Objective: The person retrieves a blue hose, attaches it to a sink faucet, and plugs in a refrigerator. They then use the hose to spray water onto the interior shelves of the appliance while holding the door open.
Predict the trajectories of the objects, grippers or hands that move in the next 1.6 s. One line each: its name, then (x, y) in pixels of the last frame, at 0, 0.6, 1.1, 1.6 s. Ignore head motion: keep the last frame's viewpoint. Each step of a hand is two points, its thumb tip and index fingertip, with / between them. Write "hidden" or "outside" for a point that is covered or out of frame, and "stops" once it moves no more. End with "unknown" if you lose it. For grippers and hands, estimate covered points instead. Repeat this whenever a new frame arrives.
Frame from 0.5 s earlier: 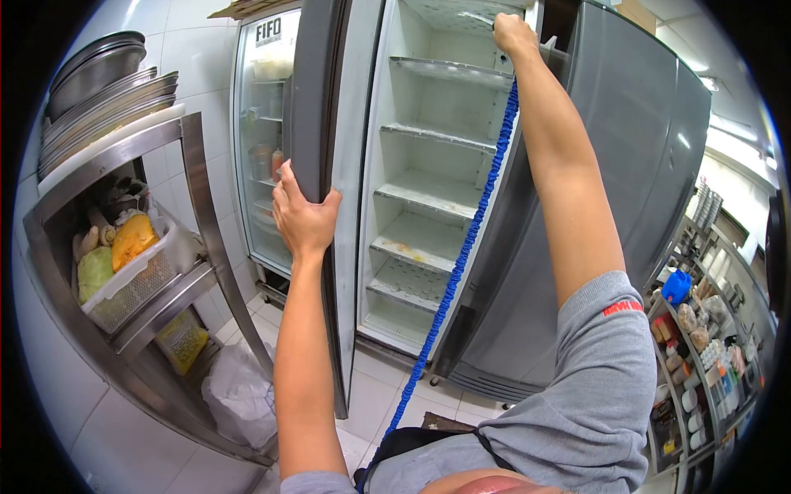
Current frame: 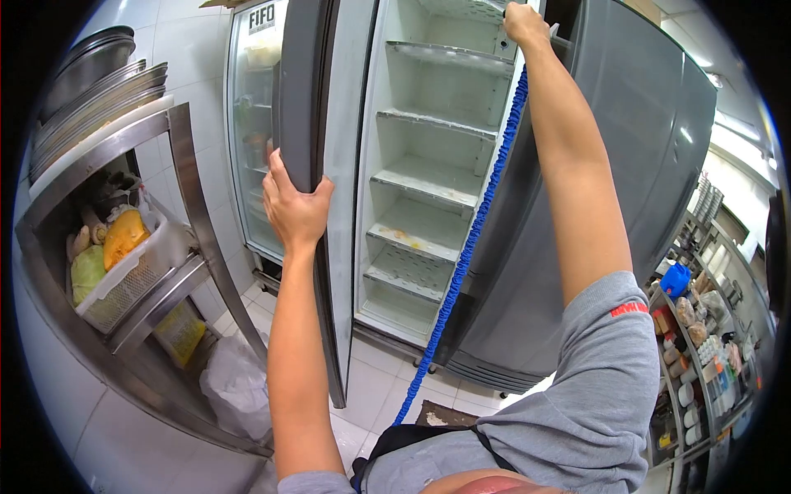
blue expandable hose: (473, 237) (491, 243) stops
right hand: (515, 19)/(513, 21) (527, 26)/(529, 28) (541, 33)/(540, 34) (529, 28)/(531, 29)

